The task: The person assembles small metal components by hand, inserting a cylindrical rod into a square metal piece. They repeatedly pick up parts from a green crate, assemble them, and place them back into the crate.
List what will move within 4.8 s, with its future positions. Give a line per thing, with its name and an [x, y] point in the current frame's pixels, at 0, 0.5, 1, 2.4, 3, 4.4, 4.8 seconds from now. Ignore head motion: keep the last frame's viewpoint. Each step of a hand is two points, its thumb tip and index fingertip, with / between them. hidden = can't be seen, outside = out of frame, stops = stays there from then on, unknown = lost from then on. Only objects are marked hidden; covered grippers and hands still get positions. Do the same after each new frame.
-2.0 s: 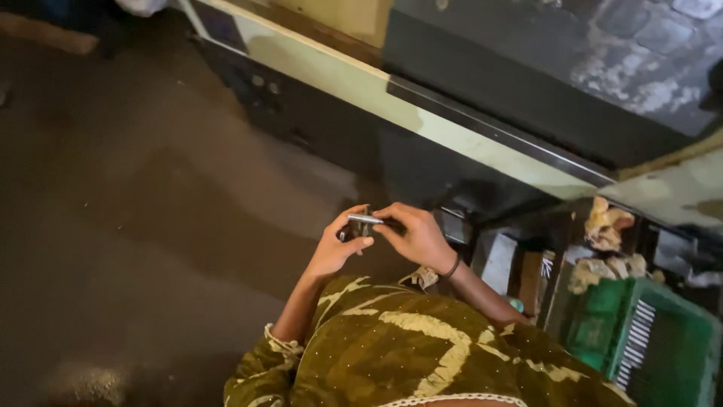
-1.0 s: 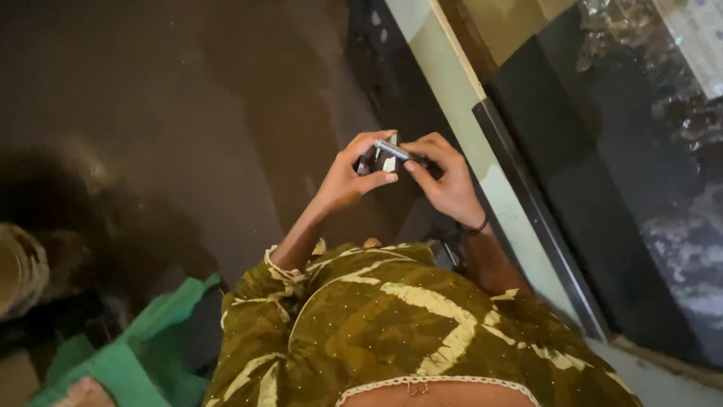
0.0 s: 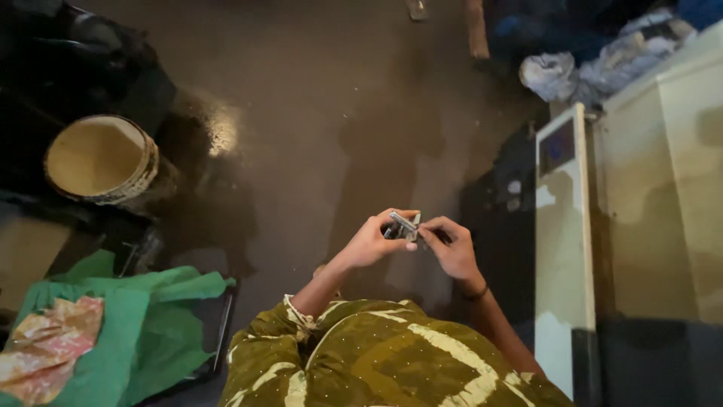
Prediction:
square metal gauge piece: [402, 230] [343, 168] [362, 129] outside outside outside outside
cylindrical steel rod: [411, 227] [353, 168] [374, 134] outside outside outside outside
left hand: [412, 249]/[415, 216] [355, 183]/[356, 153] [366, 137]/[375, 108] outside outside outside outside
right hand: [422, 231]/[421, 230] [361, 167]/[360, 171] [371, 141]/[369, 146] outside outside outside outside

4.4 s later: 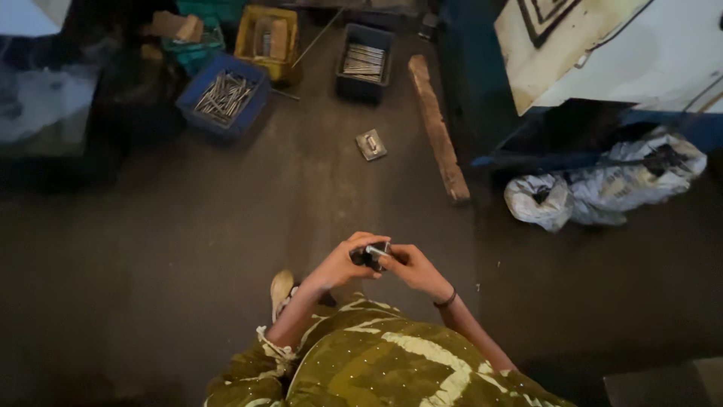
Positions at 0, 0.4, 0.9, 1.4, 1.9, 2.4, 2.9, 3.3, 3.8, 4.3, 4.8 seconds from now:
square metal gauge piece: [366, 256] [360, 199] [342, 157] [391, 209] [440, 343] outside outside outside outside outside outside
cylindrical steel rod: [383, 254] [377, 207] [357, 163] [398, 220] [441, 361] outside outside outside outside outside outside
left hand: [378, 278]/[388, 241] [361, 220]/[382, 193] [339, 177]/[364, 155] [374, 224]/[411, 223] [417, 354]/[458, 368] outside outside outside outside outside outside
right hand: [382, 261]/[383, 266] [371, 211]/[374, 208] [352, 164]/[357, 173] [396, 219]/[397, 227] [443, 363]/[424, 368] outside outside outside outside outside outside

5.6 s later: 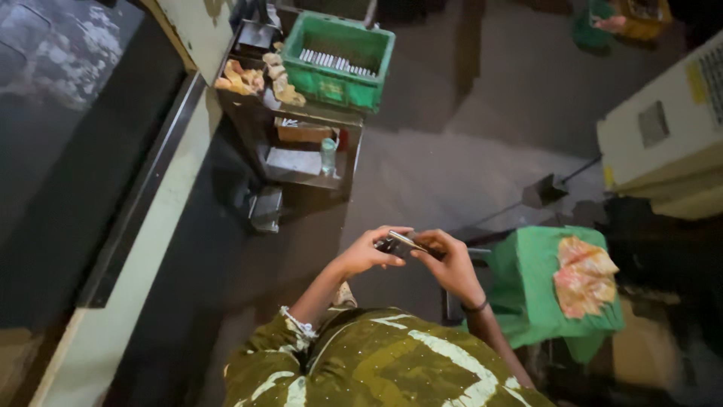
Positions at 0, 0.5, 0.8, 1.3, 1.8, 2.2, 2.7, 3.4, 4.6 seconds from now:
square metal gauge piece: [387, 244] [379, 200] [386, 174] [420, 99] [463, 75] [493, 63] [540, 14] [575, 31] [537, 156]
cylindrical steel rod: [411, 243] [392, 196] [398, 169] [429, 99] [467, 83] [497, 74] [556, 21] [562, 37] [525, 159]
left hand: [402, 263]/[410, 231] [387, 215]/[398, 190] [393, 186]/[399, 163] [431, 112]/[432, 90] [474, 88]/[476, 67] [499, 75]/[505, 59] [547, 16]/[549, 17] [578, 19]/[580, 40] [525, 151]/[534, 176]
right hand: [416, 252]/[417, 240] [400, 202]/[402, 196] [405, 172]/[407, 171] [438, 100]/[439, 110] [475, 82]/[476, 96] [499, 74]/[497, 85] [551, 24]/[551, 32] [556, 40]/[565, 35] [517, 154]/[530, 164]

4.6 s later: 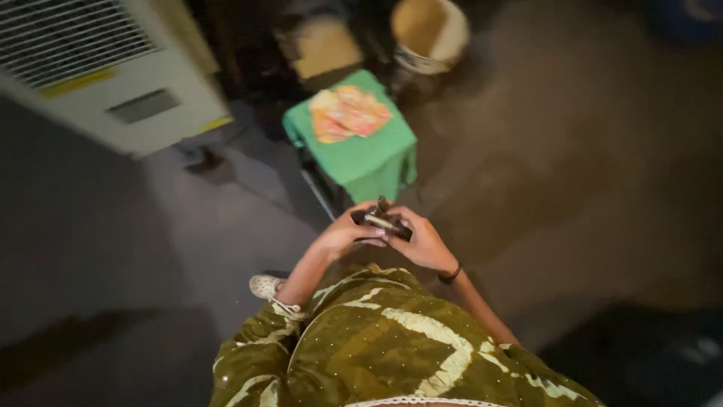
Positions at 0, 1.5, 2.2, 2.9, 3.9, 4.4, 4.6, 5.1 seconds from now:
square metal gauge piece: [368, 216] [622, 165] [720, 153] outside outside outside outside outside
cylindrical steel rod: [387, 226] [637, 180] [721, 172] outside outside outside outside outside
left hand: [381, 231]/[388, 206] [616, 181]/[637, 173] [715, 169]/outside outside outside outside outside outside
right hand: [388, 237]/[390, 219] [644, 186]/[638, 186] outside/[715, 177] outside outside outside outside outside

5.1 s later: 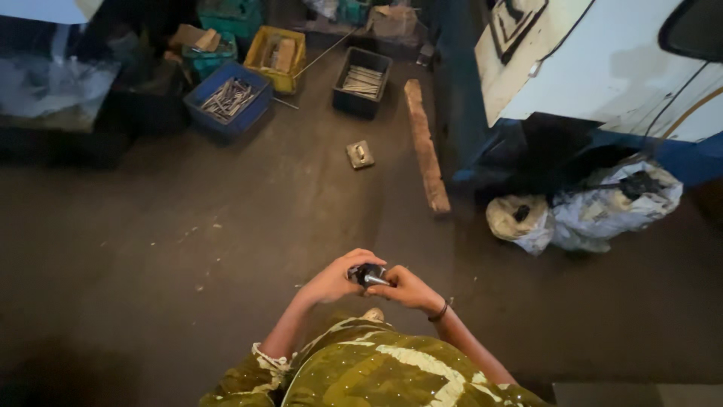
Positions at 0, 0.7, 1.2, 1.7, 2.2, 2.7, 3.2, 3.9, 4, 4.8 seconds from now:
square metal gauge piece: [364, 274] [386, 217] [289, 163] [264, 159] [267, 282] outside outside outside outside outside
cylindrical steel rod: [380, 280] [407, 227] [315, 167] [286, 169] [275, 310] outside outside outside outside outside
left hand: [366, 295]/[382, 265] [387, 235]/[399, 209] [294, 180]/[301, 154] [265, 177]/[276, 152] [249, 302]/[286, 282] outside outside outside outside outside
right hand: [371, 292]/[387, 298] [395, 229]/[399, 237] [305, 171]/[307, 173] [274, 171]/[281, 169] [264, 304]/[273, 301] outside outside outside outside outside

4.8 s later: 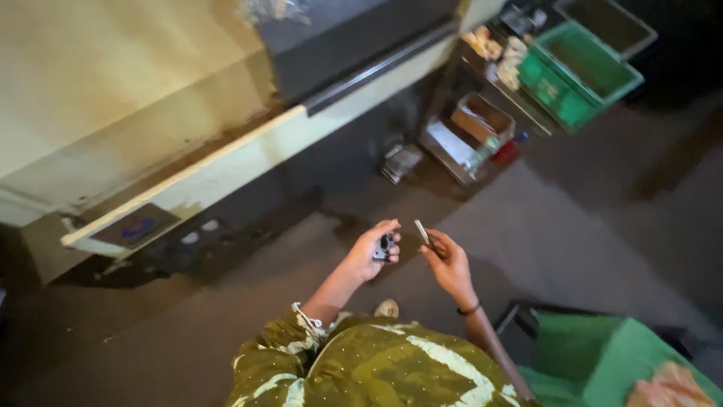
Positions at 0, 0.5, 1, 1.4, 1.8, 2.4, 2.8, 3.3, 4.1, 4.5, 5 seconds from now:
square metal gauge piece: [383, 246] [434, 217] [473, 138] [483, 95] [482, 84] [517, 57] [527, 51] [536, 45] [513, 41] [517, 42] [506, 47]
cylindrical steel rod: [427, 237] [478, 232] [516, 150] [523, 114] [529, 91] [587, 60] [573, 98] [574, 96] hidden hidden hidden
left hand: [390, 222]/[393, 228] [439, 197]/[445, 203] [483, 122]/[486, 126] [495, 82]/[496, 86] [489, 70]/[495, 77] [521, 44]/[527, 52] [532, 38]/[538, 45] [543, 33]/[547, 42] [515, 24]/[520, 35] [520, 26]/[522, 37] [509, 31]/[511, 40]
right hand: [423, 249]/[424, 231] [471, 239]/[476, 225] [511, 157]/[517, 145] [526, 114]/[525, 106] [533, 89]/[530, 87] [587, 61]/[588, 59] [572, 94]/[578, 96] [575, 88]/[583, 88] [592, 46]/[591, 50] [590, 39]/[587, 43] [610, 24]/[609, 28]

